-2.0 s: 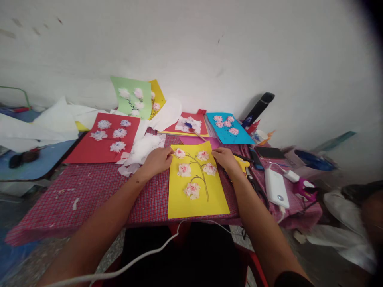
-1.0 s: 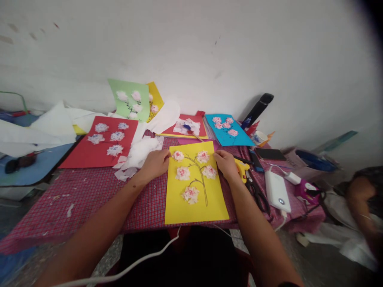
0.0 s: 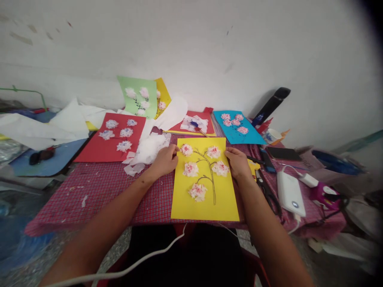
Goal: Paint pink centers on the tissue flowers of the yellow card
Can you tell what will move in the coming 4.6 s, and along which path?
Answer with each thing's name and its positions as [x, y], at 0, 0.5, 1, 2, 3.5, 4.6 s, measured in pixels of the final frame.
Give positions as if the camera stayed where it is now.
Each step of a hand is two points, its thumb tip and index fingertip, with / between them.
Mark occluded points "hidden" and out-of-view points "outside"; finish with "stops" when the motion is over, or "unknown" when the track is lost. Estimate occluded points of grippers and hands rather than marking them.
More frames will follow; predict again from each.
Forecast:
yellow card with tissue flowers: [203, 177] [204, 175] [203, 173] [203, 169] [207, 168] [205, 172]
left hand: [176, 156]/[179, 153] [187, 160]/[187, 157] [185, 161]/[189, 156] [188, 159]/[191, 156] [191, 163]/[194, 163] unknown
right hand: [223, 153]/[224, 150] [225, 152]/[225, 150] [221, 153]/[220, 150] [222, 152]/[223, 149] [229, 157]/[228, 152] [229, 194]/[227, 192]

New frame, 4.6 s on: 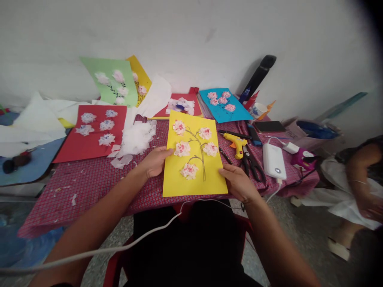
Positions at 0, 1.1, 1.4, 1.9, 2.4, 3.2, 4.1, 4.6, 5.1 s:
yellow card with tissue flowers: [193, 154] [196, 160] [196, 160] [197, 162] [195, 163] [190, 162] [62, 173] [66, 175] [69, 175]
right hand: [217, 171]/[216, 170] [219, 171]/[217, 170] [219, 171]/[217, 169] [220, 170]/[216, 168] [219, 174]/[213, 170] [215, 177]/[210, 171] [112, 184]/[106, 178] [150, 182]/[147, 181] [187, 142]/[195, 154]

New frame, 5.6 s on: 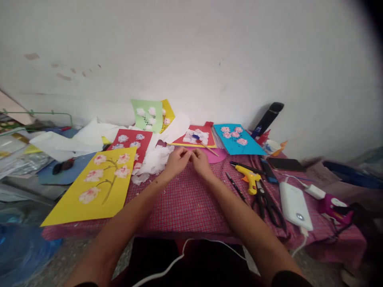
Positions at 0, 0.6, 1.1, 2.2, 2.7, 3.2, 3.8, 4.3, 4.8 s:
left hand: [189, 152]/[190, 156] [186, 145]/[187, 143] [185, 143]/[185, 144] stops
right hand: [191, 152]/[190, 157] [199, 158]/[198, 161] [209, 155]/[209, 156] [209, 156]/[208, 159] stops

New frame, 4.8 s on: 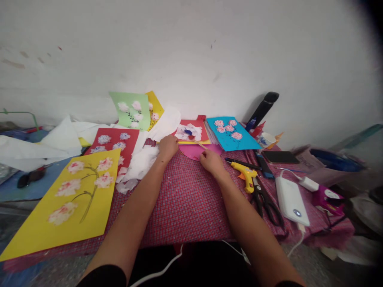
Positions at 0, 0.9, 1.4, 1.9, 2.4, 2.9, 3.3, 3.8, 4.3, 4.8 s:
thin paintbrush: [200, 143] [198, 144] [205, 135] stops
right hand: [202, 155]/[201, 158] [205, 150]/[206, 148] [205, 144]/[204, 145] [207, 145]/[206, 144] stops

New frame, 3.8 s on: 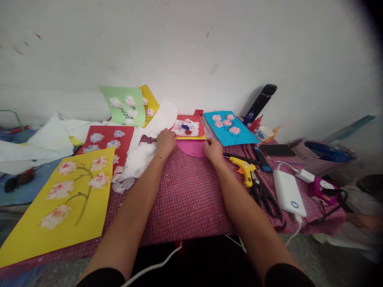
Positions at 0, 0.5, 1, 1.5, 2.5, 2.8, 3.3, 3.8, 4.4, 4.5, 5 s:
thin paintbrush: [204, 132] [204, 132] [204, 132] [204, 132] [204, 132] [204, 132] [204, 132] [203, 132] [203, 132] [203, 131] [204, 122]
right hand: [207, 142]/[204, 142] [207, 142]/[204, 142] [206, 143]/[204, 143] [206, 143]/[204, 143] [206, 143]/[204, 142] [206, 143]/[204, 142] [206, 143]/[204, 143] [205, 143]/[204, 142] [205, 141]/[202, 141] [205, 139]/[202, 141] [206, 128]/[206, 131]

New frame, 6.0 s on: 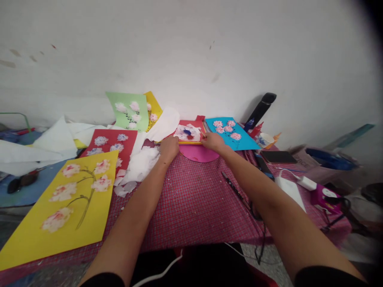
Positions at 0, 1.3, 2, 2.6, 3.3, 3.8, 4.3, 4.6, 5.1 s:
blank yellow sheet: [190, 143] [184, 144] [191, 173] [192, 195] [191, 193] [207, 207] [235, 222] [208, 199] [199, 188]
thin paintbrush: [204, 130] hidden [206, 133] [204, 140] [202, 151] [202, 151] [202, 151] hidden hidden
left hand: [177, 141]/[177, 143] [181, 144]/[182, 144] [195, 199]/[194, 200] [196, 228]/[198, 230] [195, 223]/[196, 227] [220, 252]/[217, 256] [187, 200]/[184, 182] [190, 181]/[188, 166] [182, 173]/[181, 173]

